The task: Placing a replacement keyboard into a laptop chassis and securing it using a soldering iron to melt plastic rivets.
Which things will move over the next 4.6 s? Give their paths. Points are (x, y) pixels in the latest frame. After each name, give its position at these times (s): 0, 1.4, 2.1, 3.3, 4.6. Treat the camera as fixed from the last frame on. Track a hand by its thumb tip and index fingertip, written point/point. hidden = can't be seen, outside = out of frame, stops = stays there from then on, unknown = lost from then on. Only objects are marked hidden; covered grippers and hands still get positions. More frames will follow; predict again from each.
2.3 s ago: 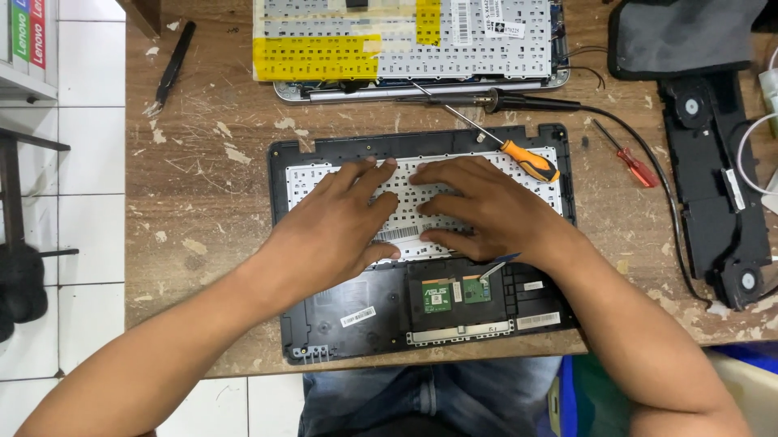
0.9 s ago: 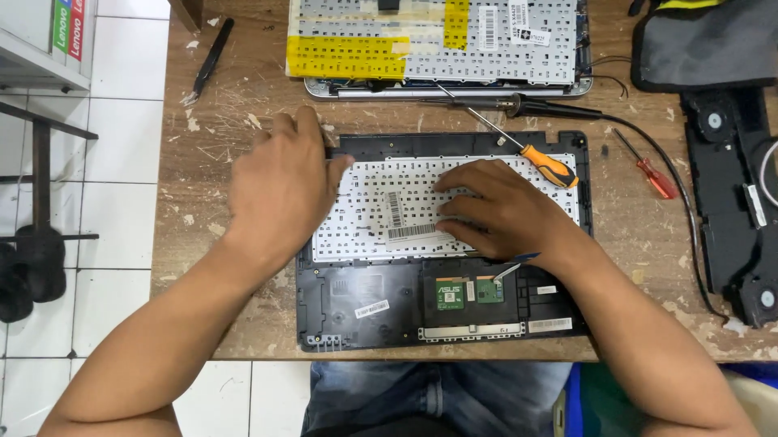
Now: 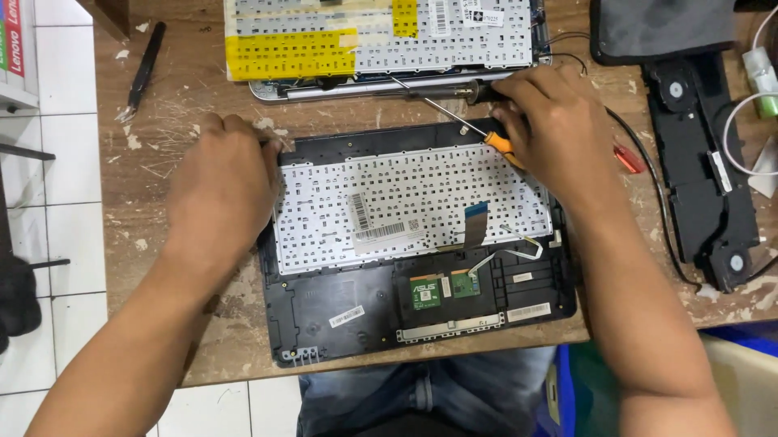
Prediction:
laptop top case with keyboard: (413, 240) (441, 236) (448, 218) stops
black soldering iron: (483, 92) (486, 135) (499, 129) (489, 136) (484, 137)
left hand: (273, 142)/(242, 143) (343, 166)/(291, 129) (363, 164)/(355, 144) (363, 157)/(348, 124) (363, 166)/(295, 105)
right hand: (499, 106)/(500, 85) (509, 141)/(507, 121) (517, 129)/(517, 118) (509, 130)/(507, 124) (502, 131)/(501, 126)

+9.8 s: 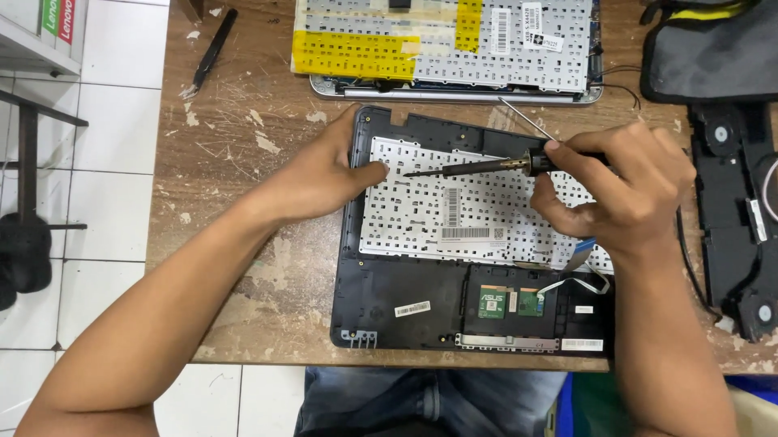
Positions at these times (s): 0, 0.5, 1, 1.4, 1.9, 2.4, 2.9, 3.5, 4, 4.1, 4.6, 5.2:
black soldering iron: (534, 161) (531, 157) (526, 153) (522, 150) (537, 146) (542, 138) (535, 144) (537, 148) (536, 150) stops
left hand: (388, 174)/(355, 102) (388, 165)/(361, 122) (384, 162)/(365, 177) (385, 163)/(359, 168) (389, 163)/(363, 177) (389, 163)/(342, 175) (396, 161)/(344, 159) (396, 161)/(359, 172) (385, 166)/(367, 179) (385, 166)/(355, 176) (384, 167)/(356, 179) (389, 167)/(371, 180)
right hand: (551, 159)/(552, 152) (542, 157)/(550, 150) (538, 152)/(546, 149) (536, 150)/(544, 145) (547, 148)/(559, 138) (551, 143)/(564, 135) (543, 152)/(553, 139) (546, 154)/(556, 143) (544, 156)/(554, 148) stops

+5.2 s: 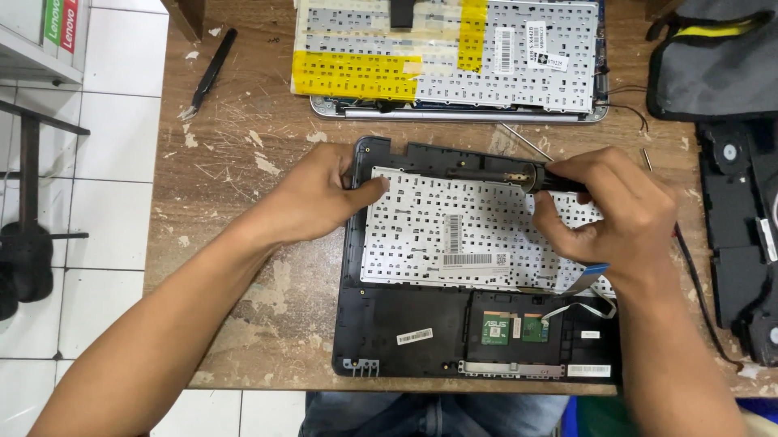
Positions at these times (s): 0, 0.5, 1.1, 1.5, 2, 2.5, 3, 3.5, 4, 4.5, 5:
laptop top case with keyboard: (485, 257) (485, 258) (484, 261) (483, 259) (483, 257) (481, 256) (485, 259) (487, 265) (485, 279) (482, 285) (481, 285)
black soldering iron: (536, 177) (543, 173) (536, 192) (523, 190) (525, 195) (522, 196) (532, 187) (531, 168) (545, 159) (521, 157) (521, 157)
orange-handled screwdriver: (542, 154) (542, 154) (542, 154) (542, 154) (542, 154) (542, 154) (542, 154) (542, 154) (563, 135) (617, 147) (617, 147)
left hand: (390, 190)/(372, 205) (390, 191)/(357, 201) (378, 195)/(350, 204) (380, 196)/(351, 196) (383, 207)/(393, 186) (384, 210)/(387, 166) (383, 213)/(357, 146) (385, 217)/(381, 182) (371, 232)/(366, 148) (357, 238)/(359, 181) (357, 236)/(360, 174)
right hand: (547, 182)/(556, 175) (554, 178)/(563, 167) (547, 191)/(553, 182) (531, 192)/(543, 184) (536, 193)/(545, 190) (532, 198)/(542, 192) (549, 190)/(552, 181) (541, 181)/(548, 165) (558, 174)/(566, 158) (537, 169)/(540, 151) (535, 169)/(533, 143)

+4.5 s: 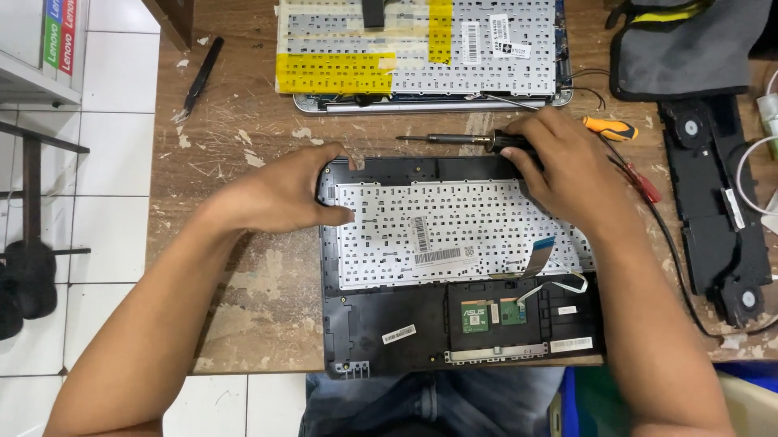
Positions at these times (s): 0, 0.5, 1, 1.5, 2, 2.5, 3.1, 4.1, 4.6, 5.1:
laptop top case with keyboard: (462, 259) (460, 258) (462, 258) (457, 261) (465, 265) (454, 272) (438, 281) (432, 301) (414, 287) (409, 276)
left hand: (341, 219)/(342, 169) (340, 216)/(342, 162) (350, 222)/(339, 140) (343, 206)/(318, 182) (345, 222)/(339, 213) (329, 253)/(338, 266) (316, 263)/(324, 273) (314, 262)/(317, 284) (292, 254)/(300, 270) (287, 236)/(295, 255)
right hand: (508, 149)/(510, 132) (507, 149)/(503, 125) (515, 143)/(520, 134) (382, 199)/(359, 155) (351, 222)/(353, 198) (325, 247)/(322, 215) (311, 253)/(300, 217) (318, 263)/(293, 230) (298, 250)/(265, 205) (358, 239)/(345, 196)

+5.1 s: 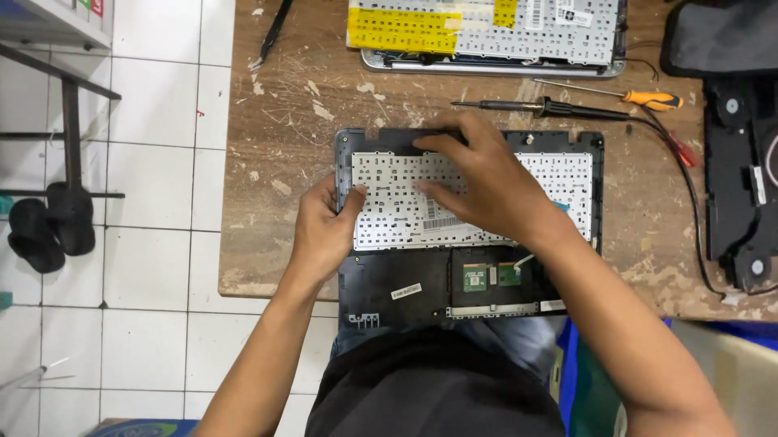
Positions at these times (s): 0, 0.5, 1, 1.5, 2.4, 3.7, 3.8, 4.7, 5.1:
laptop top case with keyboard: (468, 221) (471, 223) (473, 220) (479, 222) (519, 174) (529, 253) (528, 255) (523, 258) (527, 251)
left hand: (359, 181)/(365, 198) (361, 170)/(369, 183) (356, 185)/(358, 187) (366, 180)/(368, 183) (350, 150)/(340, 120) (351, 267)/(351, 252) (359, 275)/(348, 257) (359, 292)/(365, 253) (371, 276)/(365, 244)
right hand: (425, 186)/(419, 147) (507, 175)/(494, 171) (563, 163)/(569, 152) (596, 187)/(612, 161) (699, 160)/(744, 145) (765, 301)/(742, 281) (756, 289)/(737, 278) (756, 292)/(733, 279) (768, 294)/(738, 269)

